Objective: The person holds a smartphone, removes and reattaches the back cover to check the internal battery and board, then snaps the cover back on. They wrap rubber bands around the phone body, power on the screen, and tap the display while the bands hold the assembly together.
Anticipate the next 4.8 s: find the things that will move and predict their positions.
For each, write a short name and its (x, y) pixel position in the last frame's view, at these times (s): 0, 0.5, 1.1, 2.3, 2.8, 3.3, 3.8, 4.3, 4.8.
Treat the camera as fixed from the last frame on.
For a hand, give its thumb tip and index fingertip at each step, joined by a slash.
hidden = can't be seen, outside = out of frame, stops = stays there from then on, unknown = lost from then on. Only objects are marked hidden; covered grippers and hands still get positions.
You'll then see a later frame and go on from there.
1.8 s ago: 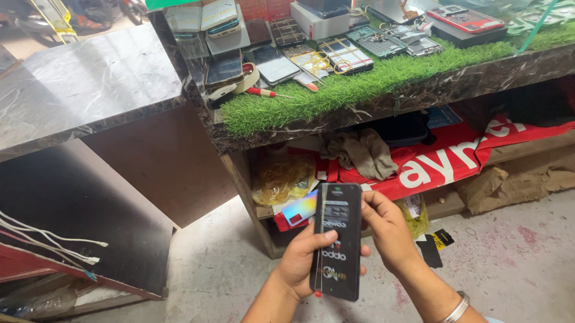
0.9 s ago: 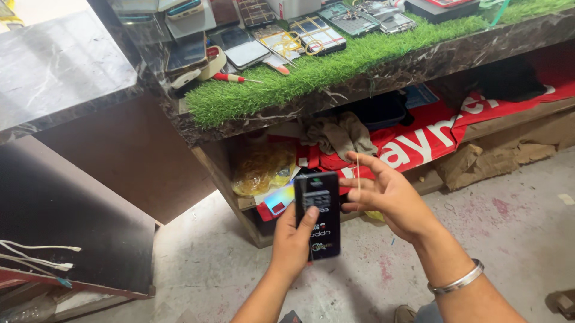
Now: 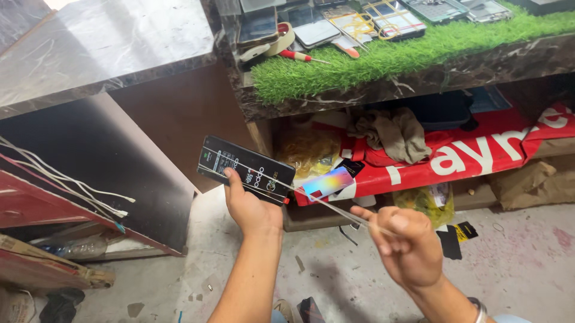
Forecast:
black smartphone: (246, 170) (305, 186) (358, 209) (373, 239) (358, 211) (330, 186) (315, 183) (329, 187) (342, 201)
yellow rubber band: (328, 205) (337, 210) (383, 192) (389, 247) (371, 211) (343, 181) (328, 178) (343, 184) (356, 203)
yellow rubber band: hidden hidden hidden hidden hidden hidden hidden (387, 37) (380, 180)
left hand: (227, 170)/(237, 159) (300, 185)/(303, 167) (354, 219)/(349, 208) (370, 225)/(384, 224) (349, 194)/(365, 192) (310, 178)/(334, 171) (307, 172)/(330, 160) (326, 182)/(333, 158) (319, 180)/(363, 181)
right hand: (395, 221)/(397, 246) (418, 188)/(344, 189) (394, 202)/(374, 190) (413, 186)/(406, 201) (411, 174)/(402, 177) (359, 210)/(354, 199) (384, 111)/(390, 105) (386, 37)/(390, 37) (388, 182)/(381, 181)

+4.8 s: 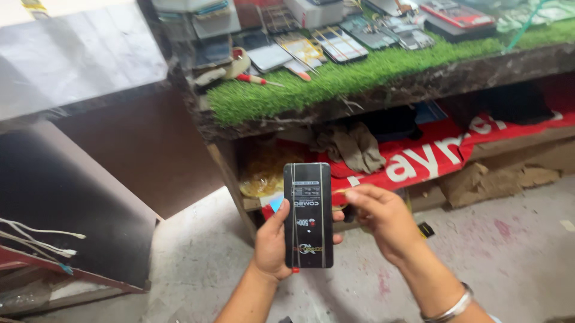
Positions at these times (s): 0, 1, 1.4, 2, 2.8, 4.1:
black smartphone: (308, 215) (309, 227) (326, 254) (312, 226) (333, 257) (325, 208)
yellow rubber band: (322, 215) (322, 228) (337, 261) (326, 228) hidden (339, 208)
yellow rubber band: (341, 191) (339, 212) (347, 199) (346, 198) (350, 246) (323, 170)
left hand: (284, 197)/(326, 193) (285, 204)/(329, 203) (323, 232)/(341, 220) (285, 213)/(314, 188) (334, 256)/(340, 235) (319, 209)/(335, 190)
right hand: (349, 193)/(343, 192) (356, 201)/(351, 208) (393, 174)/(353, 182) (430, 171)/(430, 179) (364, 203)/(351, 202) (321, 47)/(324, 45)

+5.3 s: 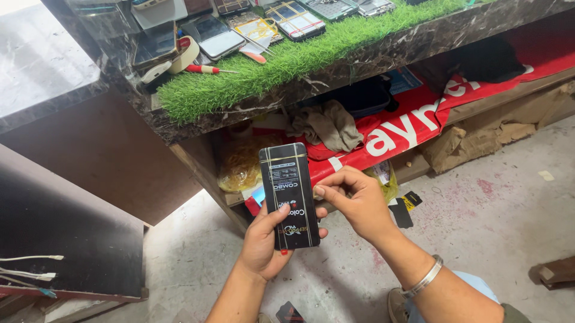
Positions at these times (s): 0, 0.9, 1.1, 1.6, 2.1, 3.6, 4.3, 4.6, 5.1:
black smartphone: (289, 196) (314, 229) (311, 220) (314, 213) (289, 197) (305, 209) (317, 218) (317, 223) (296, 209)
yellow rubber band: (284, 158) hidden hidden hidden (289, 160) (266, 230) (296, 257) (292, 250) (286, 240)
yellow rubber band: (318, 194) (330, 192) (312, 209) (335, 194) (291, 187) hidden hidden hidden hidden
left hand: (285, 203)/(300, 185) (308, 231)/(313, 204) (299, 218)/(317, 201) (302, 228)/(308, 210) (279, 200)/(293, 181) (240, 196)/(298, 179) (255, 217)/(315, 196) (314, 231)/(312, 205) (295, 210)/(315, 204)
right hand: (320, 190)/(319, 188) (350, 181)/(322, 171) (345, 206)/(332, 223) (346, 191)/(320, 184) (336, 181)/(337, 175) (352, 195)/(351, 185) (350, 187)/(352, 181) (350, 201)/(344, 192) (327, 127)/(325, 111)

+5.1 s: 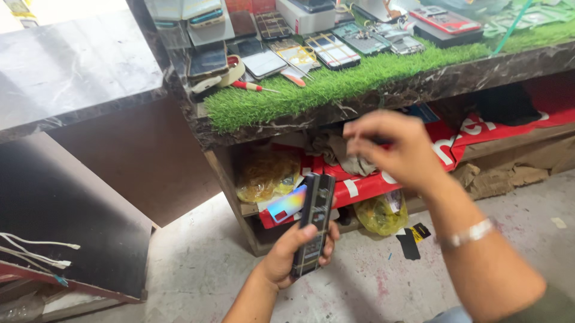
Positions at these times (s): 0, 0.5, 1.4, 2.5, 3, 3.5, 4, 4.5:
black smartphone: (314, 224) (288, 211) (298, 210) (297, 208) (308, 217) (308, 220) (301, 222) (326, 255)
yellow rubber band: hidden (278, 214) (284, 213) (283, 212) (295, 219) (294, 220) (287, 219) hidden
yellow rubber band: (304, 252) (298, 244) (307, 240) (306, 241) (311, 256) (309, 257) (292, 262) (309, 278)
yellow rubber band: hidden (291, 217) (300, 213) (299, 214) (309, 227) (308, 228) (299, 232) (323, 257)
yellow rubber band: hidden hidden (314, 43) (326, 42) (333, 202) (330, 199) (358, 203) (330, 222)
left hand: (314, 225)/(331, 221) (260, 192)/(298, 187) (263, 196)/(303, 185) (269, 199)/(305, 185) (283, 210)/(320, 198) (284, 210)/(319, 201) (282, 206)/(320, 205) (321, 233)/(334, 220)
right hand: (353, 149)/(353, 134) (306, 65)/(304, 60) (327, 38)/(317, 40) (329, 38)/(337, 35) (335, 202)/(330, 196) (333, 202)/(329, 196) (416, 160)/(392, 165) (365, 215)/(333, 219)

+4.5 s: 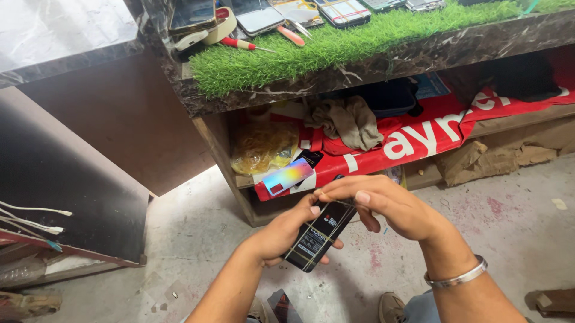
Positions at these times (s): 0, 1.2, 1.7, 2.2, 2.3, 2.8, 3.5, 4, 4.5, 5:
black smartphone: (320, 231) (287, 188) (320, 208) (305, 203) (300, 197) (292, 193) (295, 194) (291, 187) (285, 174) (285, 176)
yellow rubber band: hidden (271, 188) (279, 191) (287, 194) (288, 195) (277, 192) (280, 192) (277, 187) (272, 176) (272, 178)
yellow rubber band: (302, 254) hidden hidden hidden (292, 236) (287, 235) (290, 235) (292, 227) (292, 214) (290, 219)
yellow rubber band: (317, 233) (286, 199) (292, 203) (297, 207) (298, 208) (291, 204) (294, 204) (291, 198) (287, 185) (288, 190)
yellow rubber band: (325, 199) (334, 173) (338, 187) (313, 182) (304, 185) (294, 180) (298, 179) (291, 173) (284, 161) (285, 167)
left hand: (316, 209)/(330, 197) (260, 178)/(301, 169) (303, 227)/(314, 212) (298, 194)/(311, 181) (286, 185)/(311, 170) (266, 172)/(310, 174) (267, 169)/(313, 170) (262, 175)/(306, 167) (258, 174)/(297, 159) (259, 178)/(295, 163)
right hand: (362, 194)/(329, 196) (414, 156)/(409, 175) (381, 162)/(331, 173) (326, 202)/(323, 192) (333, 188)/(331, 179) (322, 197)/(321, 184) (328, 182)/(330, 179) (326, 191)/(324, 179) (319, 196)/(320, 182) (317, 203)/(317, 185)

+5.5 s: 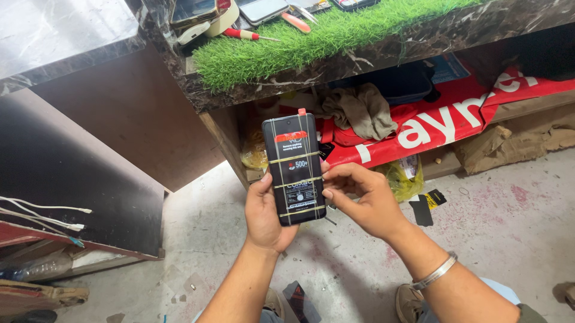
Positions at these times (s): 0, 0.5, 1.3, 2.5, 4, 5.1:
black smartphone: (294, 170) (301, 171) (309, 173) (320, 180) (304, 174) (297, 175)
yellow rubber band: (280, 172) (287, 172) (295, 175) hidden hidden hidden
yellow rubber band: (296, 182) (301, 183) (307, 186) (319, 193) (307, 190) (301, 187)
yellow rubber band: (293, 158) (300, 157) (308, 160) (320, 167) (303, 163) (293, 160)
left hand: (268, 172)/(304, 151) (274, 172)/(304, 150) (280, 173)/(310, 155) (293, 177)/(326, 161) (277, 174)/(316, 158) (264, 163)/(302, 138)
right hand: (327, 193)/(327, 177) (315, 210)/(307, 191) (332, 195)/(320, 182) (346, 179)/(336, 172) (347, 175)/(342, 167) outside

